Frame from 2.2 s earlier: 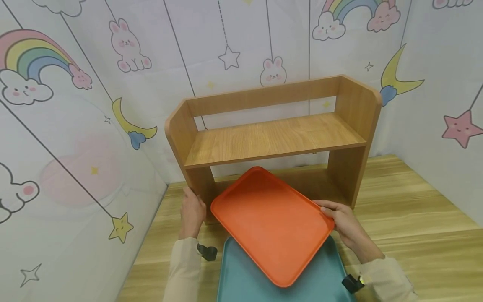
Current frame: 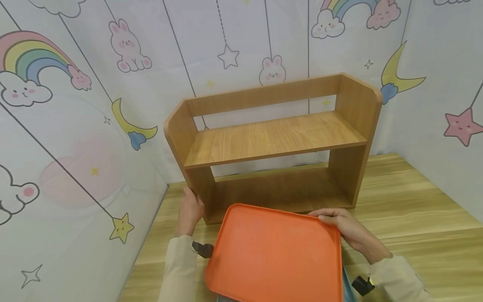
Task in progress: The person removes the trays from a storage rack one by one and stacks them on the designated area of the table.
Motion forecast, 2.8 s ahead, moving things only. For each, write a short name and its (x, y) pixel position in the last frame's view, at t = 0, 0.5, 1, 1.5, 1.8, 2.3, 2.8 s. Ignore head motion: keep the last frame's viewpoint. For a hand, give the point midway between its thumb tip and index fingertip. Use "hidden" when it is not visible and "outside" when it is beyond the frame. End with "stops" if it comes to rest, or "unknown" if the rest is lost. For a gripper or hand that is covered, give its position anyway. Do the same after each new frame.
orange plastic tray: (277, 256) (280, 262) (282, 266) (283, 268) (285, 271) stops

